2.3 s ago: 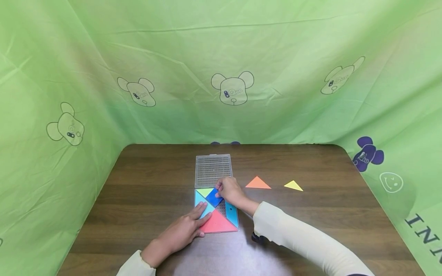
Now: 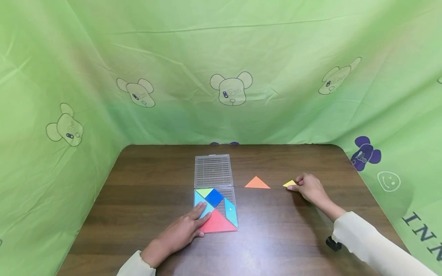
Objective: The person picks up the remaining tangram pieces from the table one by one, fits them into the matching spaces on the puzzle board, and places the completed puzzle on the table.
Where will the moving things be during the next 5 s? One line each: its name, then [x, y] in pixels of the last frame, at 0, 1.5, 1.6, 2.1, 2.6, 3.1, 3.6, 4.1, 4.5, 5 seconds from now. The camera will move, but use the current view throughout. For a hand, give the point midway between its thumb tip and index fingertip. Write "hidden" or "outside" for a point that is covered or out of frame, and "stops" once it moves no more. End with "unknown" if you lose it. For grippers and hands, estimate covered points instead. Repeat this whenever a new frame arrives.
yellow triangle tangram piece: [291, 185] [288, 179] [287, 178] [285, 169] [276, 165] [265, 160] [253, 157] [240, 164] [233, 173] [227, 184]
right hand: [298, 186] [291, 179] [290, 177] [289, 167] [282, 161] [270, 154] [258, 153] [246, 160] [238, 170] [232, 182]

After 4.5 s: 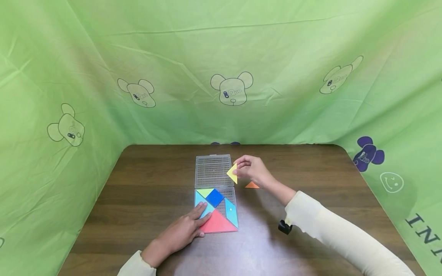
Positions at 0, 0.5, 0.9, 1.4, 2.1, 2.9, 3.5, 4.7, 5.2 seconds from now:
yellow triangle tangram piece: [233, 173] [227, 185] [225, 194] [223, 205] stops
right hand: [239, 170] [232, 182] [229, 190] [227, 203] [225, 204] [227, 203] [227, 204] [258, 183] [263, 185]

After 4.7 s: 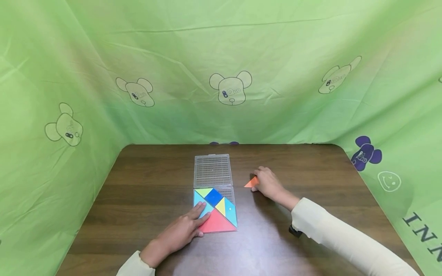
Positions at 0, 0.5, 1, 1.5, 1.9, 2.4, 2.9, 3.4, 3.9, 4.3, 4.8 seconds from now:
orange triangle tangram piece: [256, 182] [256, 184] [259, 183] [261, 175] [258, 170] [253, 163] [247, 163] [239, 166] [232, 171] [228, 180] [227, 188]
right hand: [257, 183] [261, 184] [265, 182] [264, 175] [262, 169] [258, 163] [252, 162] [243, 164] [235, 169] [230, 178] [230, 187]

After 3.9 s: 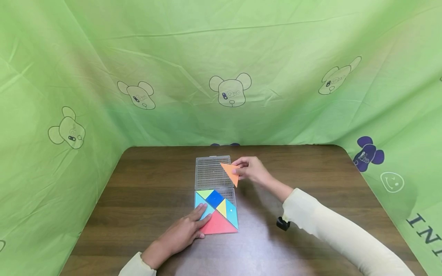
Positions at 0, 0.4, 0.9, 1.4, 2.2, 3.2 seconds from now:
orange triangle tangram piece: [233, 172] [228, 181] [228, 189] [228, 193] stops
right hand: [236, 170] [231, 180] [231, 188] stops

